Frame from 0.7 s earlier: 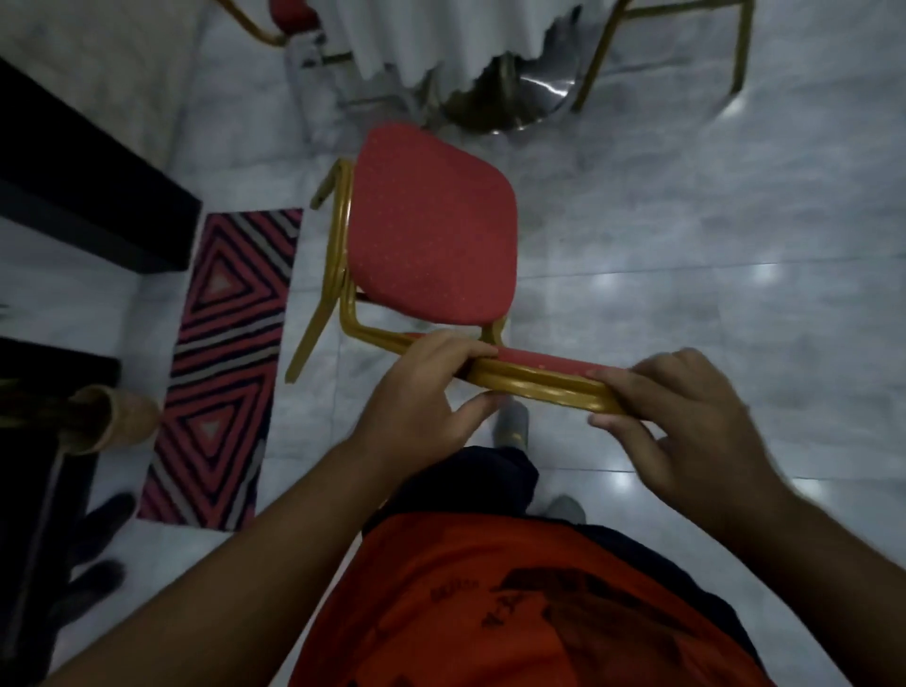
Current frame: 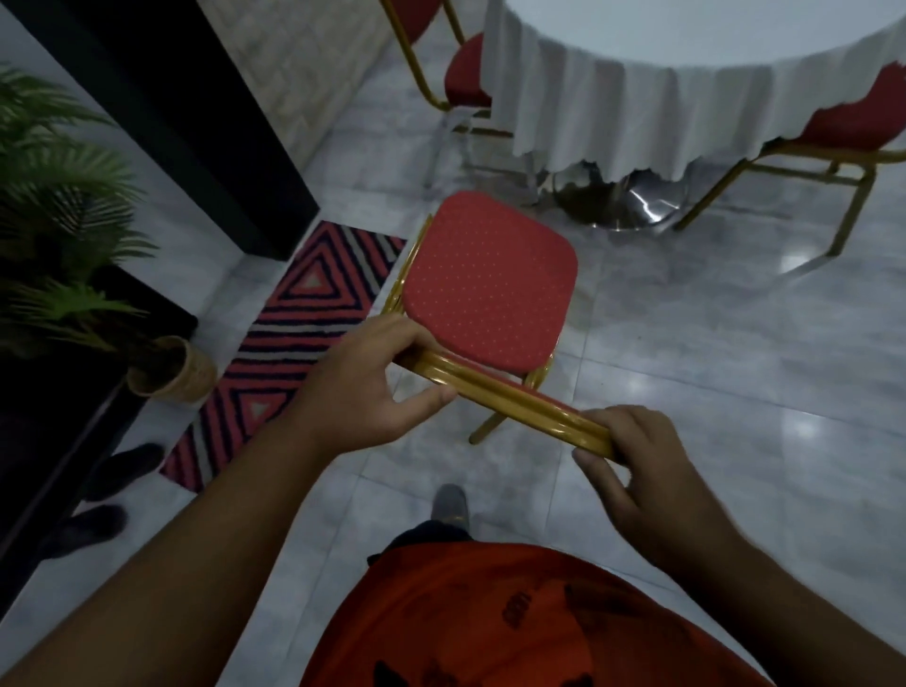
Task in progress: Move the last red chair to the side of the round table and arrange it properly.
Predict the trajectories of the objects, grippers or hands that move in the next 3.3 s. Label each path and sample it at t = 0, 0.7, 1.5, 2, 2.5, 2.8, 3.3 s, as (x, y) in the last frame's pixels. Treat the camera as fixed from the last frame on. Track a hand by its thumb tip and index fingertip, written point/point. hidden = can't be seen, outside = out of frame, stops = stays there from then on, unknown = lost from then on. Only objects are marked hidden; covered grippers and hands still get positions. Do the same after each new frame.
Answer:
red padded chair with gold frame: (484, 323) (420, 234) (647, 122) (629, 99) (639, 96) (641, 95) (648, 95)
left hand: (454, 388)/(440, 360) (441, 303)/(414, 294) (648, 170)/(621, 163) (646, 137)/(623, 133) (652, 114)/(623, 127) (652, 109)/(622, 126) (653, 106)/(625, 120)
right hand: (578, 452)/(573, 426) (467, 298)/(480, 285) (677, 163)/(686, 168) (663, 137)/(673, 139) (689, 121)/(698, 142) (691, 116)/(699, 141) (696, 110)/(697, 133)

